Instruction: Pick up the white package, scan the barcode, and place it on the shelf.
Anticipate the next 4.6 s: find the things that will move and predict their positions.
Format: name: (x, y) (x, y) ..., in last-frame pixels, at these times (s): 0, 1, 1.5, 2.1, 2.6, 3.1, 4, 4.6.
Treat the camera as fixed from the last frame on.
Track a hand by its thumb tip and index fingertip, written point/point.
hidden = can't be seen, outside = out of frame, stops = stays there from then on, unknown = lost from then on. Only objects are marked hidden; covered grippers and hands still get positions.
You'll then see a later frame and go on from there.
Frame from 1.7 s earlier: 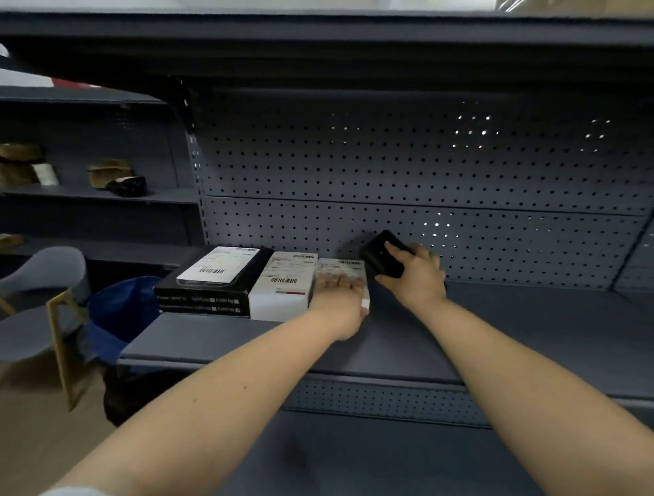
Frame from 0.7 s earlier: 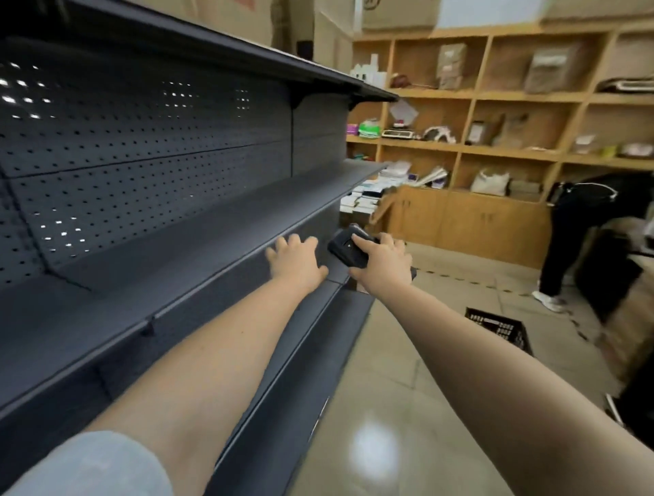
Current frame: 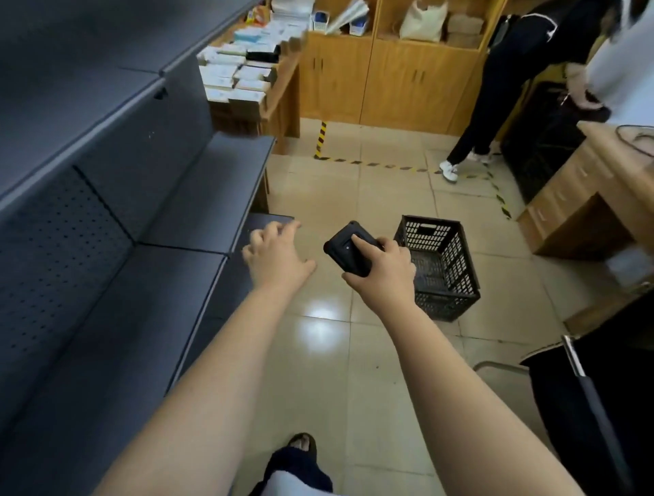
black handheld scanner: (353, 248) (339, 60) (308, 23) (252, 17) (222, 23) (217, 26) (221, 14) (231, 12)
flat white labeled box: hidden hidden (206, 51) (206, 51) (206, 51) (202, 48) (199, 35) (202, 30)
left hand: (312, 255)/(296, 221) (318, 71)/(304, 62) (293, 32)/(281, 27) (243, 23)/(228, 23) (224, 35)/(213, 37) (218, 37)/(207, 42) (210, 27)/(203, 33) (222, 25)/(218, 24)
right hand: (345, 272)/(355, 234) (336, 69)/(336, 54) (308, 28)/(306, 18) (255, 21)/(247, 14) (225, 26)/(217, 21) (221, 28)/(212, 24) (225, 16)/(216, 14) (237, 13)/(224, 11)

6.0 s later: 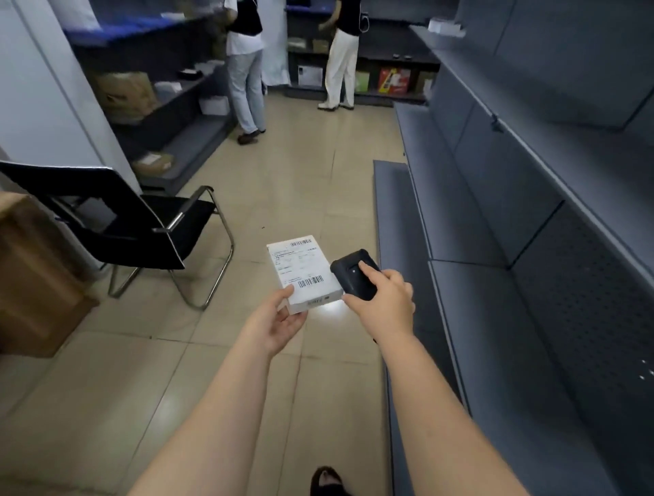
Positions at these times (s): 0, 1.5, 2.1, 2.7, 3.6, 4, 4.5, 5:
black handheld scanner: (357, 274) (374, 54) (416, 17) (456, 13) (457, 14) (440, 18) (364, 75) (356, 147)
flat white labeled box: (304, 272) (349, 57) (412, 30) (459, 42) (462, 44) (462, 44) hidden hidden
left hand: (297, 291)/(297, 292) (347, 55)/(347, 53) (396, 22)/(398, 26) (443, 24)/(444, 29) (447, 28)/(457, 26) (433, 36)/(439, 38) (372, 85)/(378, 87) (372, 157)/(379, 165)
right hand: (347, 292)/(361, 261) (369, 59)/(377, 49) (409, 22)/(421, 13) (448, 12)/(465, 9) (451, 19)/(463, 9) (436, 24)/(444, 13) (364, 79)/(365, 72) (359, 147)/(356, 148)

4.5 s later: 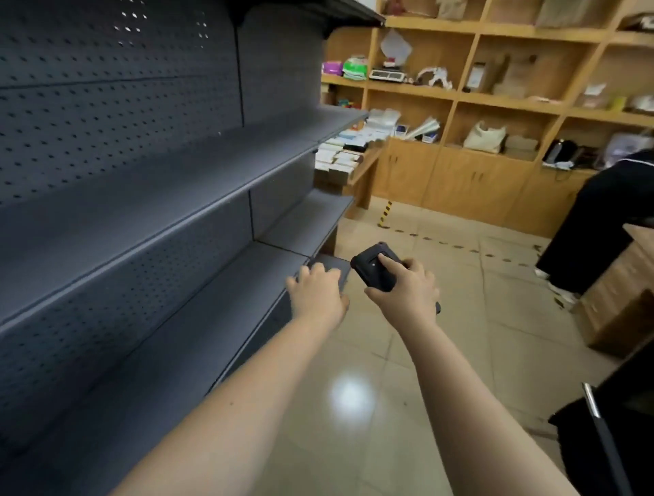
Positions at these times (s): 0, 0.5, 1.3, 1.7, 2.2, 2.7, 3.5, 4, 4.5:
black handheld scanner: (377, 267) (388, 252) (418, 169) (409, 150) (392, 133) (361, 128) (328, 127) stops
left hand: (346, 292)/(338, 276) (361, 267)/(356, 257) (400, 182)/(396, 177) (397, 157)/(392, 152) (381, 137)/(376, 136) (352, 134)/(344, 134) (324, 136)/(319, 138) (322, 139)/(313, 138) (320, 135)/(308, 128)
right hand: (369, 283)/(381, 251) (381, 261)/(391, 245) (414, 174)/(419, 165) (406, 154)/(410, 146) (390, 136)/(390, 130) (361, 130)/(358, 126) (329, 129)/(324, 125) (326, 128)/(321, 125) (327, 123)/(322, 125)

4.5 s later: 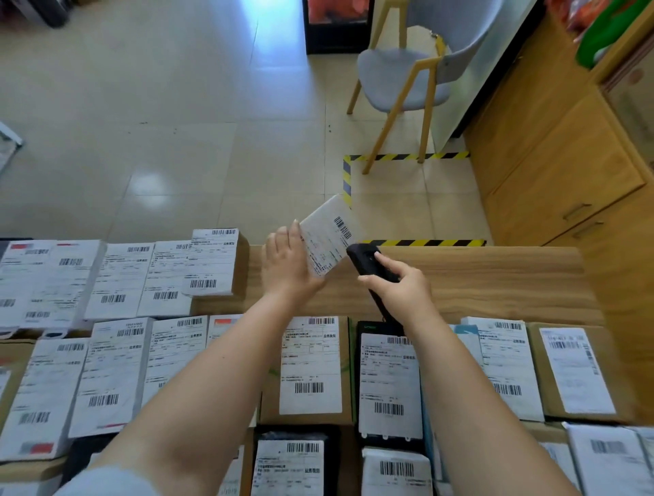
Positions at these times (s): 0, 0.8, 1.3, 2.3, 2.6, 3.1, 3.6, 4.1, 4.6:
black handheld scanner: (372, 268) (246, 369) outside hidden hidden hidden hidden hidden hidden
slim white labeled box: (327, 235) (142, 291) outside hidden hidden hidden hidden hidden hidden
left hand: (325, 273)/(291, 220) (161, 346)/(75, 299) outside unknown
right hand: (358, 275)/(372, 251) (209, 360)/(225, 346) outside unknown

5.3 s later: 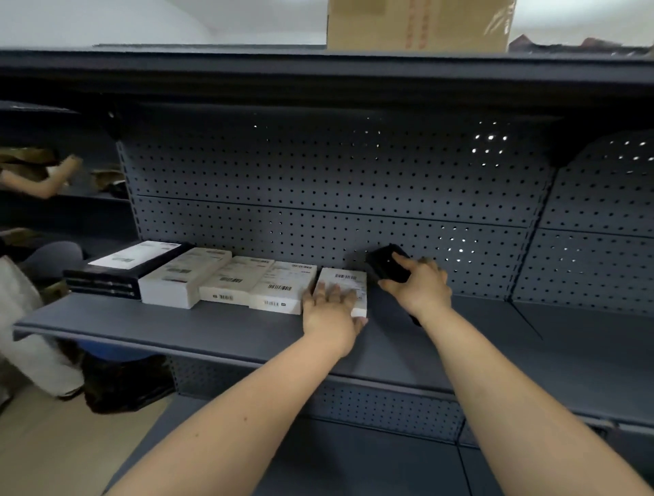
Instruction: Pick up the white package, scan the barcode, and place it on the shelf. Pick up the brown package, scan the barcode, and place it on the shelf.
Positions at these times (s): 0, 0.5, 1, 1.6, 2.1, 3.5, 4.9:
black handheld scanner: (390, 264) (440, 287) outside hidden hidden outside outside
slim white labeled box: (342, 291) (325, 288) hidden hidden hidden hidden hidden
left hand: (362, 312)/(349, 282) (396, 312)/(388, 278) outside unknown
right hand: (379, 279)/(396, 250) (429, 304)/(450, 270) outside unknown

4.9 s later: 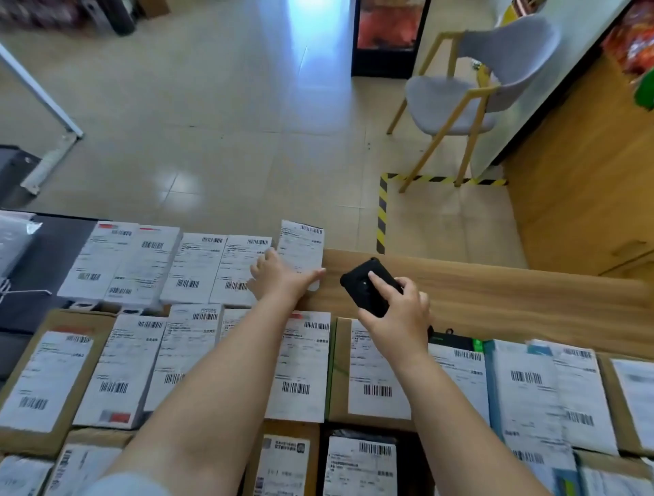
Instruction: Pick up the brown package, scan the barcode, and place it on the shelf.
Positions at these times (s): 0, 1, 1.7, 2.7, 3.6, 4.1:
black handheld scanner: (371, 287) (252, 320) (112, 436) hidden hidden hidden
small brown box with white label: (300, 253) (169, 259) outside hidden hidden hidden
left hand: (325, 268)/(271, 254) (192, 277)/(158, 259) outside unknown
right hand: (362, 305)/(372, 269) (246, 346)/(249, 292) (107, 478)/(102, 405) unknown

